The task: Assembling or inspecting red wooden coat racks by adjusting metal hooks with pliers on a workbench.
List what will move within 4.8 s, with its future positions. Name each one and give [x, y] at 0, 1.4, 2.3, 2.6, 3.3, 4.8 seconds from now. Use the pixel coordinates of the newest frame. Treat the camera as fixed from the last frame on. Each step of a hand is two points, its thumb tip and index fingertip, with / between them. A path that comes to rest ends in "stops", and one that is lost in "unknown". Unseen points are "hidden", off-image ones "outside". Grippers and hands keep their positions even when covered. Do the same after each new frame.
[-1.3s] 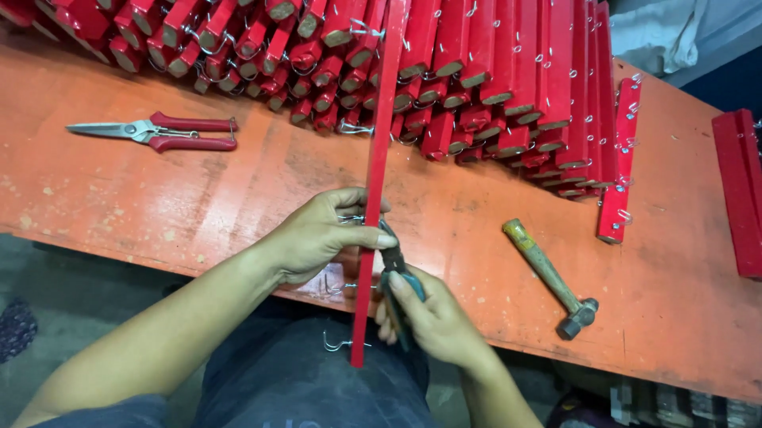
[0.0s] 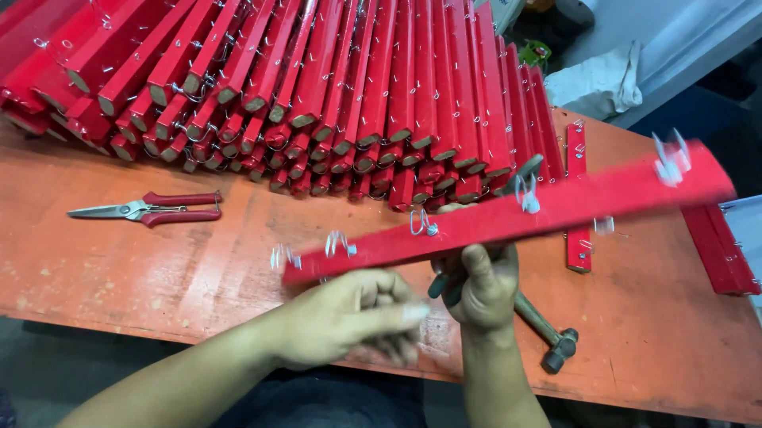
red wooden coat rack with metal hooks: [488, 222] [351, 277] [357, 287] [360, 288] [339, 287] [363, 293]
pliers with teal handles: [482, 244] [388, 270] [427, 266] [427, 267] [382, 274] [390, 277]
left hand: [421, 313]/[414, 328] [369, 166]/[378, 164] [371, 179]/[381, 184] [375, 186]/[382, 181] [341, 174]/[348, 172] [415, 81]/[423, 143]
right hand: [471, 246]/[453, 221] [369, 287]/[369, 284] [436, 271]/[418, 276] [439, 272]/[421, 278] [386, 261]/[375, 302] [357, 306]/[358, 277]

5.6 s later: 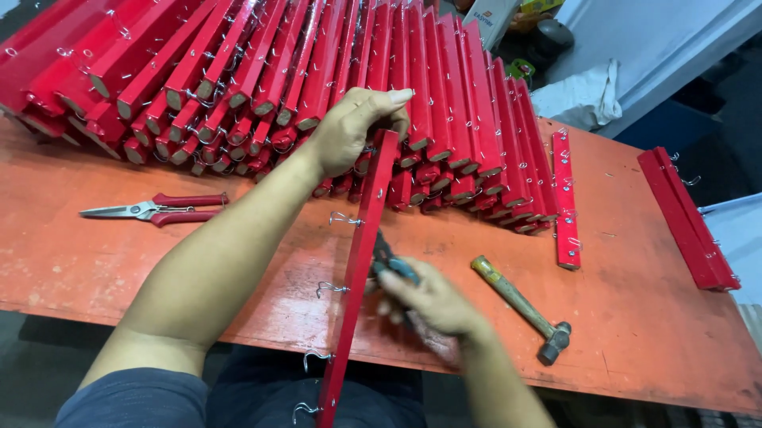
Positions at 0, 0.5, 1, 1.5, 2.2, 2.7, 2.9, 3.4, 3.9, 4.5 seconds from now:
red wooden coat rack with metal hooks: [357, 283] [367, 296] [368, 298] [355, 284] [358, 284] [392, 254] [427, 225] [447, 182] [462, 123] [546, 137]
pliers with teal handles: [393, 271] [456, 214] [457, 210] [408, 221] [378, 284] [417, 249] [455, 229] [483, 194] [631, 174] [590, 155]
left hand: [409, 96]/[402, 145] [419, 132]/[416, 158] [423, 134]/[423, 160] [390, 122]/[391, 151] [387, 97]/[398, 141] [412, 110]/[405, 108] [434, 222]/[414, 152] [424, 210]/[441, 149] [436, 108]/[495, 83] [522, 86]/[556, 47]
right hand: [380, 280]/[376, 282] [471, 212]/[444, 217] [466, 207]/[448, 221] [422, 202]/[413, 257] [349, 312]/[352, 285] [392, 262]/[398, 263] [427, 219]/[429, 220] [459, 188]/[461, 190] [575, 185]/[609, 169] [557, 180]/[581, 193]

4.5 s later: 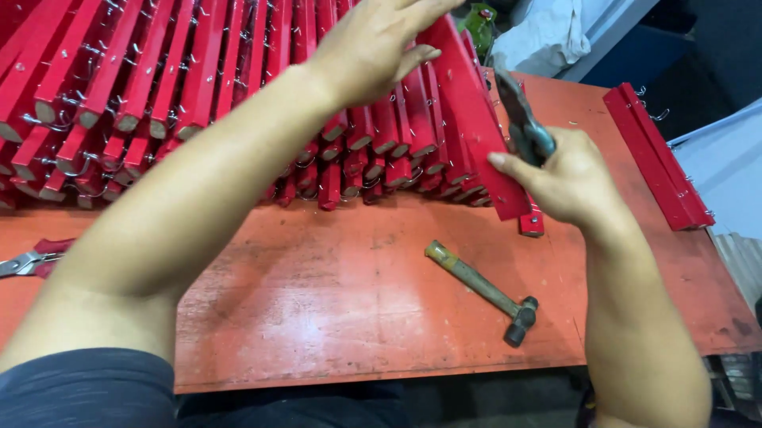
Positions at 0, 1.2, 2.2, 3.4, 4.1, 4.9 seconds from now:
red wooden coat rack with metal hooks: [470, 109] [381, 63] hidden hidden hidden hidden
red wooden coat rack with metal hooks: [531, 221] [531, 221] [527, 150] [543, 114] [581, 145] [365, 229]
pliers with teal handles: [524, 122] [521, 76] [560, 157] [568, 124] [584, 137] [413, 211]
left hand: [433, 50]/outside [417, 98]/[412, 72] [414, 94]/[413, 74] [507, 117]/[518, 117] [528, 60]/[526, 52] [347, 50]/[392, 34]
right hand: [492, 157]/[520, 169] [500, 98]/[515, 100] [525, 166]/[541, 168] [534, 108]/[525, 122] [546, 122]/[546, 123] [355, 236]/[375, 226]

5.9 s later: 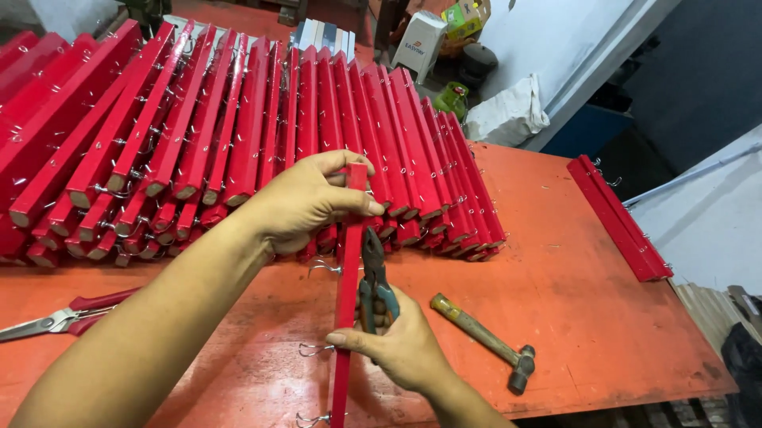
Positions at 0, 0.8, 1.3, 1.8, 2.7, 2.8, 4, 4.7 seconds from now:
red wooden coat rack with metal hooks: [346, 311] [335, 323] [328, 314] [341, 322] [367, 327] [366, 324] [334, 332] [339, 329]
pliers with teal handles: [376, 285] [423, 235] [384, 257] [383, 272] [400, 293] [397, 292] [410, 316] [410, 308]
left hand: [378, 209]/[377, 174] [365, 229]/[373, 185] [353, 224]/[358, 185] [379, 213]/[376, 176] [360, 245]/[367, 248] [367, 248]/[373, 245] [356, 308]/[353, 267] [361, 310]/[359, 271]
right hand: [329, 334]/[347, 309] [432, 237]/[418, 251] [389, 240]/[387, 289] [378, 270]/[367, 287] [362, 322]/[373, 303] [362, 322]/[372, 302] [420, 328]/[424, 344] [418, 312]/[434, 334]

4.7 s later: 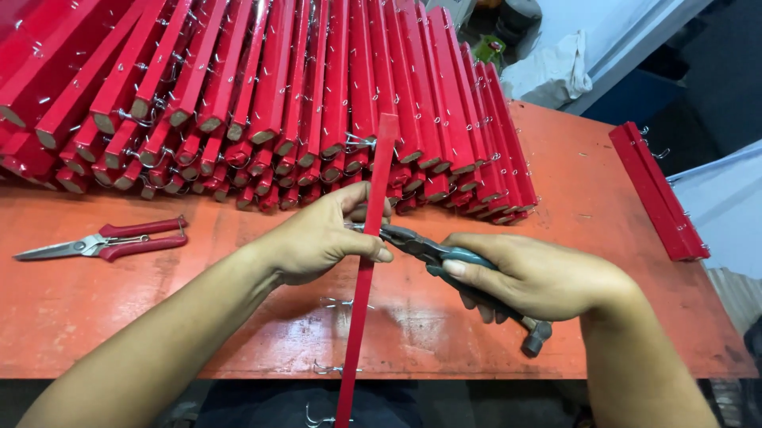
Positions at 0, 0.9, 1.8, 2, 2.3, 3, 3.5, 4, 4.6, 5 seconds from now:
red wooden coat rack with metal hooks: [364, 276] [389, 262] [414, 266] [405, 263] [395, 255] [375, 254] [376, 256] [353, 253] [392, 241] [452, 271]
pliers with teal handles: [441, 259] [417, 281] [431, 289] [423, 286] [413, 285] [420, 323] [421, 319] [374, 337] [440, 278] [507, 271]
left hand: [388, 258]/[388, 219] [420, 219]/[417, 198] [382, 265]/[374, 276] [398, 297]/[406, 277] [398, 317]/[405, 286] [381, 317]/[381, 290] [380, 313]/[385, 281] [366, 309]/[364, 276] [409, 261]/[399, 240] [444, 269]/[428, 248]
right hand: [449, 264]/[463, 288] [410, 289]/[392, 277] [391, 322]/[397, 291] [385, 322]/[395, 286] [373, 328]/[383, 285] [431, 337]/[419, 336] [432, 325]/[429, 341] [390, 325]/[361, 370] [393, 317]/[419, 259] [456, 306]/[492, 256]

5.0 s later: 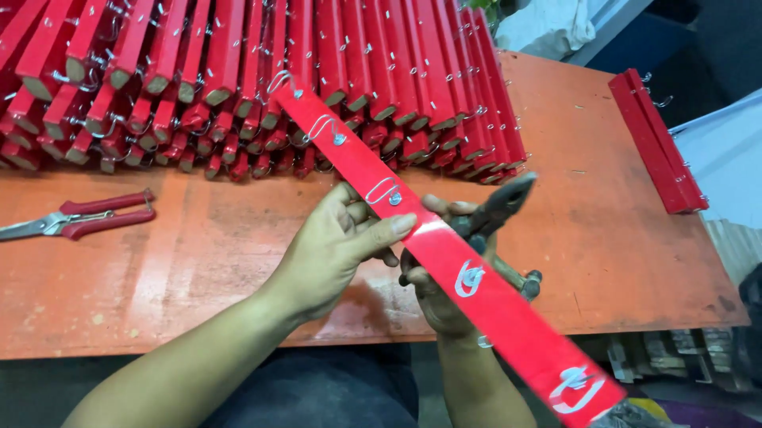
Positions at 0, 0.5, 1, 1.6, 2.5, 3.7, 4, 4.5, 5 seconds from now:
red wooden coat rack with metal hooks: [419, 226] [529, 194] [397, 240] [361, 248] [352, 270] [332, 250] [348, 252] [340, 259] [332, 278]
pliers with teal handles: [479, 224] [504, 243] [435, 231] [394, 233] [434, 257] [381, 237] [388, 222] [384, 233] [433, 217]
left hand: [407, 223]/[393, 203] [402, 346]/[416, 319] [374, 206]/[387, 184] [362, 151]/[404, 133] [395, 198]/[406, 169] [348, 142]/[369, 138] [319, 103]/[371, 101] [389, 31]/[388, 106] [406, 118]/[398, 129]
right hand: [423, 263]/[464, 209] [510, 213]/[515, 193] [396, 247]/[404, 217] [357, 244]/[358, 214] [442, 263]/[418, 252] [382, 235]/[355, 236] [353, 253]/[363, 228] [343, 270]/[355, 239] [437, 219]/[416, 224]

